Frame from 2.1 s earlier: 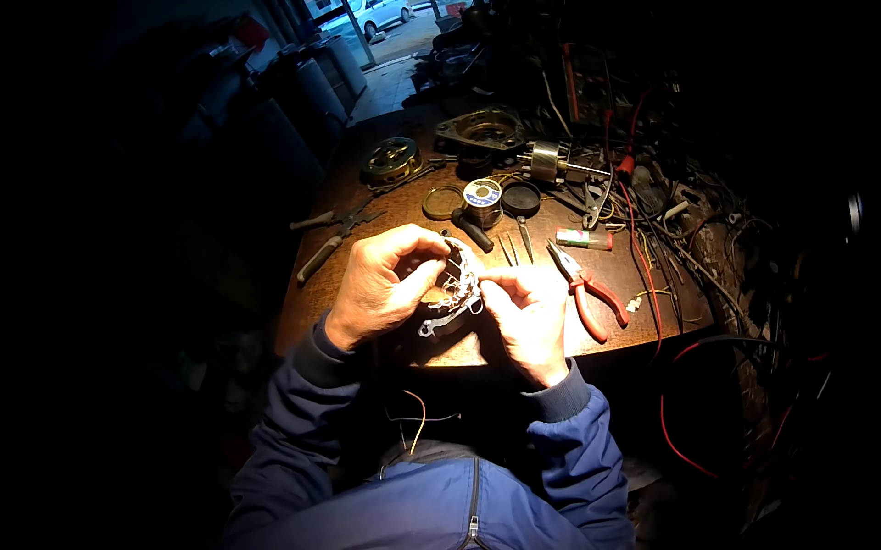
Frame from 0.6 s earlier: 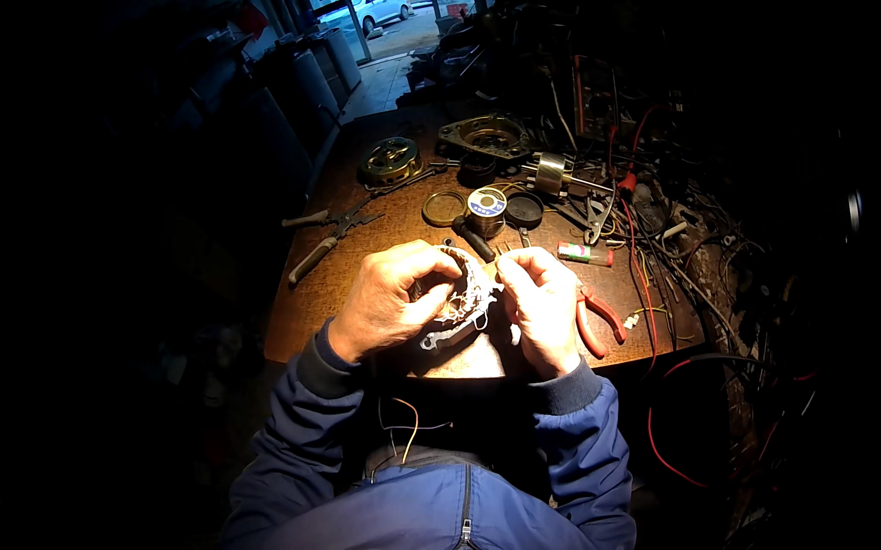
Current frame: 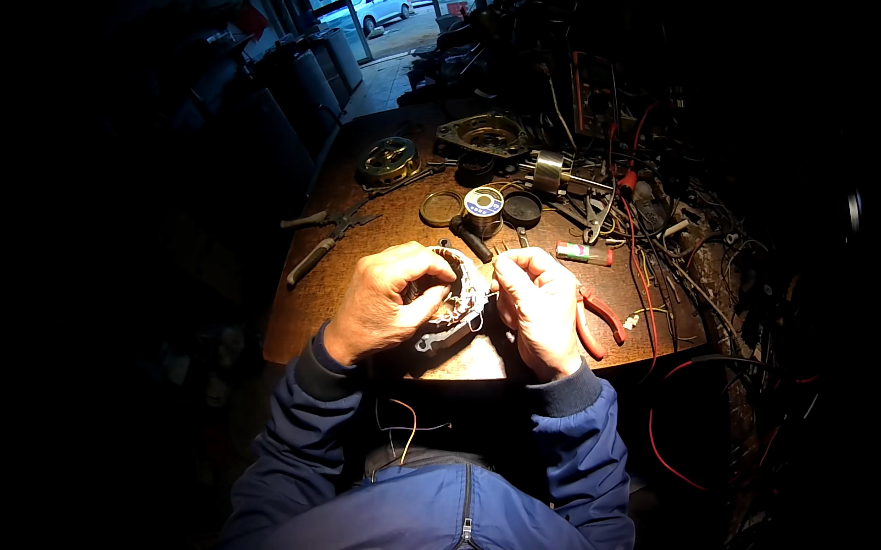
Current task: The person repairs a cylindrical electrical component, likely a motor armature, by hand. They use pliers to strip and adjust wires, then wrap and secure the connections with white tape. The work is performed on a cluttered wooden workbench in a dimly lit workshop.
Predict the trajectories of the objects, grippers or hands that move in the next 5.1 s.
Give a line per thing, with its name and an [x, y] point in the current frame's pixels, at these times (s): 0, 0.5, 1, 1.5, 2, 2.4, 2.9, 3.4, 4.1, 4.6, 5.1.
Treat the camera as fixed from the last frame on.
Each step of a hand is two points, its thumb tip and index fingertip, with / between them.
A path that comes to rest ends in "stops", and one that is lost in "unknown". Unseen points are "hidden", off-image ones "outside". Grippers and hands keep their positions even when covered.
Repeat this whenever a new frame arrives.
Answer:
left hand: [440, 290]/[449, 275] [442, 290]/[447, 277] [443, 288]/[449, 274] [451, 278]/[459, 263] [467, 271]/[464, 260] [465, 267]/[447, 260] [453, 272]/[452, 264] [435, 272]/[449, 262] [447, 273]/[445, 266] [449, 273]/[450, 267] [454, 272]/[452, 269]
right hand: [501, 262]/[493, 261] [497, 274]/[487, 272] [481, 284]/[481, 289] [488, 274]/[486, 279] [484, 277]/[479, 274] [484, 274]/[475, 269] [482, 278]/[477, 272] [484, 280]/[479, 273] [486, 281]/[477, 274] [480, 267]/[477, 272] [480, 259]/[479, 269]

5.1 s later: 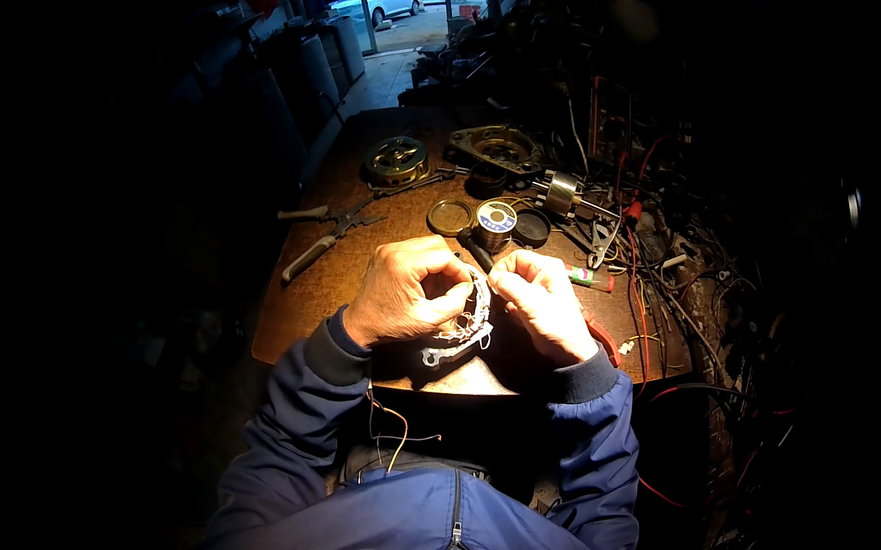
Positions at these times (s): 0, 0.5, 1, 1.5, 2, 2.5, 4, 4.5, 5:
right hand: [491, 275]/[488, 284] [505, 273]/[499, 287] [490, 285]/[489, 286] [501, 275]/[497, 277] [494, 298]/[488, 292] [501, 290]/[497, 284] [500, 281]/[495, 283] [487, 278]/[486, 279] [486, 281]/[484, 275]

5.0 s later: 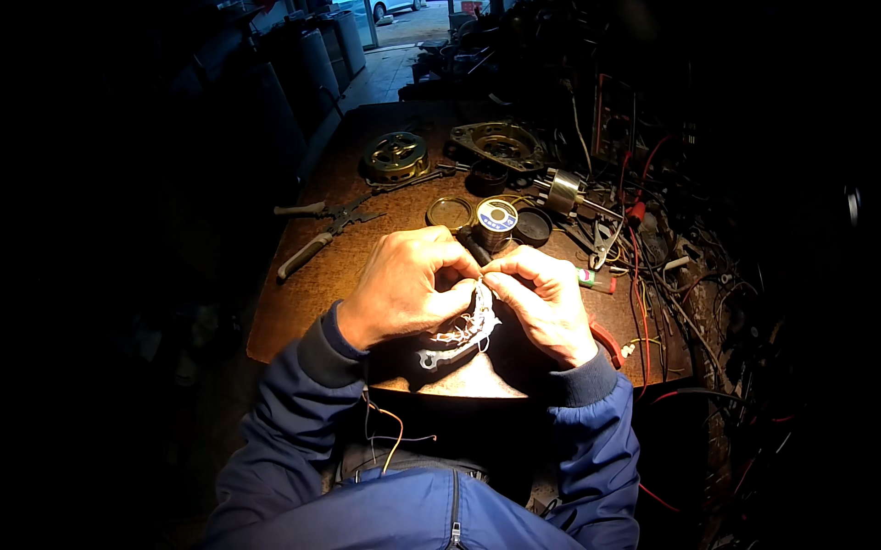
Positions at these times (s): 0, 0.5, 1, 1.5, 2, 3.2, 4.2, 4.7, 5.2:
motor stator with copper windings: [450, 316] [448, 313] [458, 310] [464, 313] [464, 313] [458, 313] [457, 311] [468, 310] [458, 304]
left hand: [470, 287]/[471, 272] [447, 278]/[445, 268] [454, 280]/[453, 269] [476, 291]/[475, 260] [470, 288]/[478, 261] [465, 276]/[466, 265] [465, 283]/[476, 270] [460, 272]/[471, 256] [428, 285]/[413, 263]
right hand: [486, 281]/[484, 274] [492, 279]/[485, 276] [500, 281]/[496, 277] [509, 277]/[502, 268] [507, 285]/[503, 277] [492, 267]/[491, 269] [502, 299]/[502, 288] [476, 351]/[519, 304] [499, 309]/[508, 274]

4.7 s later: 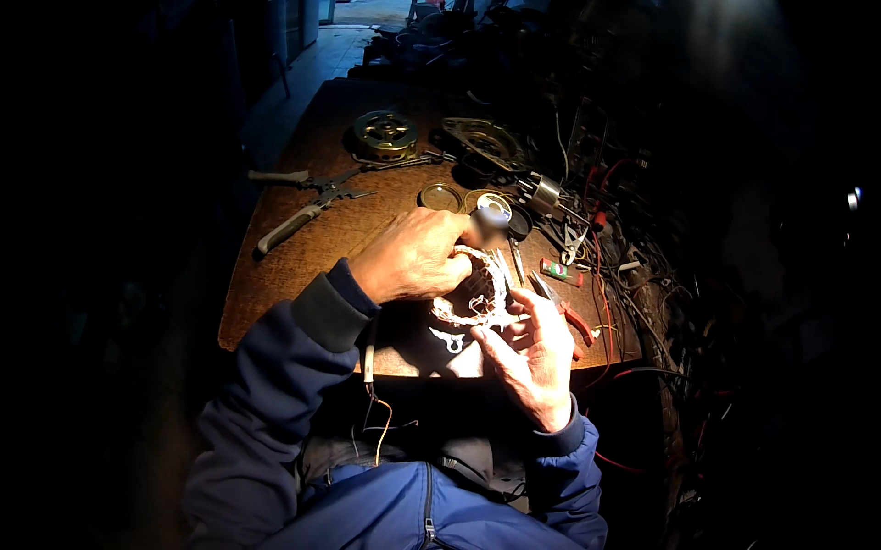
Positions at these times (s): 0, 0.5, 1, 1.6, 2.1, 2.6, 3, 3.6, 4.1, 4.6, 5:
motor stator with copper windings: [465, 294] [452, 287] [447, 286] [439, 282] [445, 282] [439, 284] [431, 286] [427, 284] [435, 284] stops
left hand: [463, 258]/[468, 243] [431, 269]/[409, 245] [432, 243]/[421, 245] [420, 246]/[418, 242] [418, 248]/[417, 249] [414, 255]/[401, 259] [407, 251]/[394, 258] [400, 252]/[390, 265] [411, 248]/[404, 245] [414, 249]/[402, 243] [422, 241]/[410, 240]
right hand: [474, 333]/[511, 291] [493, 294]/[497, 263] [479, 312]/[502, 267] [491, 297]/[507, 278] [493, 301]/[508, 283] [488, 303]/[504, 286] [492, 304]/[506, 283] [494, 305]/[506, 283] [497, 306]/[508, 284] [495, 306]/[507, 284] [534, 327]/[551, 307]

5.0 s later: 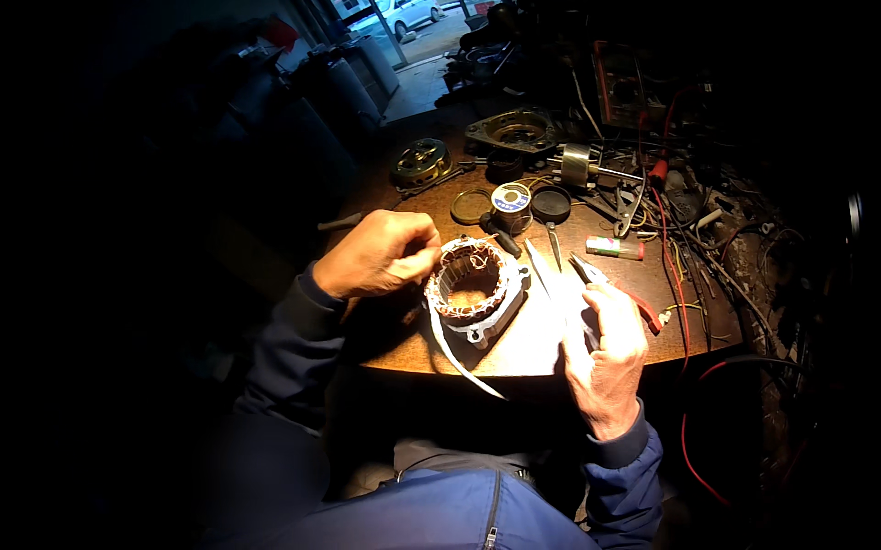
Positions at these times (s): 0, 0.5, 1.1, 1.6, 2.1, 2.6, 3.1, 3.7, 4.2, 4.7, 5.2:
motor stator with copper windings: [472, 286] [475, 288] [485, 286] [493, 285] stops
red-handled needle-nose pliers: [610, 290] [608, 292] [545, 294] [517, 284] [510, 282] [505, 284] [505, 285] [501, 288] [496, 293] [500, 294] [502, 289]
left hand: [432, 250]/[424, 251] [428, 236]/[429, 244] [445, 250]/[446, 256] stops
right hand: [572, 319]/[587, 293] [609, 310]/[621, 291] [559, 312]/[556, 293] [540, 310]/[539, 294] [535, 306]/[533, 292] [532, 308]/[531, 298] [531, 310]/[530, 297] [517, 308]/[523, 294] [515, 315]/[517, 311] [515, 308]/[522, 302] [516, 305]/[524, 303]

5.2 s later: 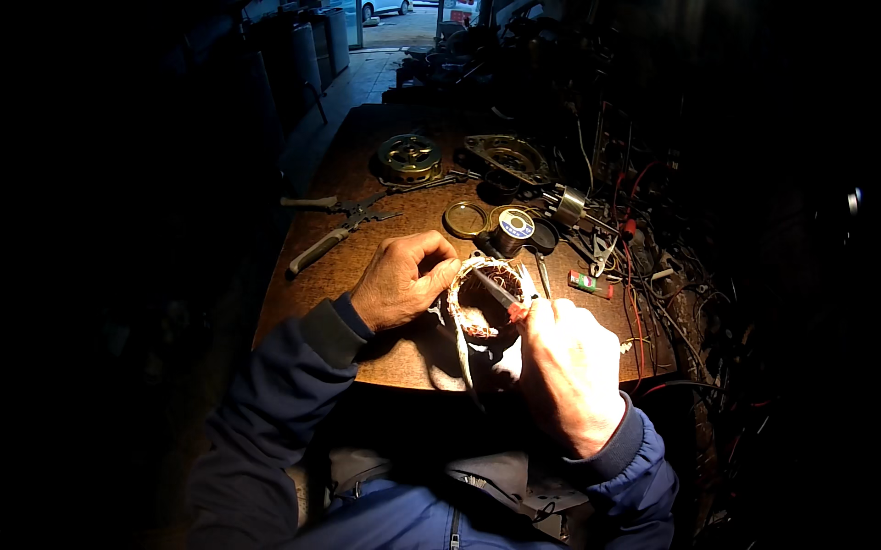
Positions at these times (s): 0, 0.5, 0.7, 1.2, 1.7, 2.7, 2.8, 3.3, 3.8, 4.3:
motor stator with copper windings: [489, 302] [478, 302] [472, 303] [438, 289] [445, 292] [422, 291] [421, 290] [420, 292] [416, 290] [423, 293]
red-handled needle-nose pliers: [518, 311] [572, 290] [578, 290] [561, 306] stops
left hand: [459, 263]/[452, 265] [498, 361]/[452, 252] [488, 354]/[453, 249] [363, 267]/[365, 214] [454, 345]/[449, 237] [419, 306]/[431, 297] [419, 308]/[433, 299] [439, 310]/[434, 301] [437, 309]/[425, 307] [428, 310]/[432, 302]
right hand: [531, 327]/[540, 326] [572, 304]/[571, 298] [578, 302]/[581, 288] [567, 315]/[580, 290] [566, 317]/[581, 290] [557, 312]/[576, 291] [558, 312]/[576, 291] [554, 313]/[573, 297] stops

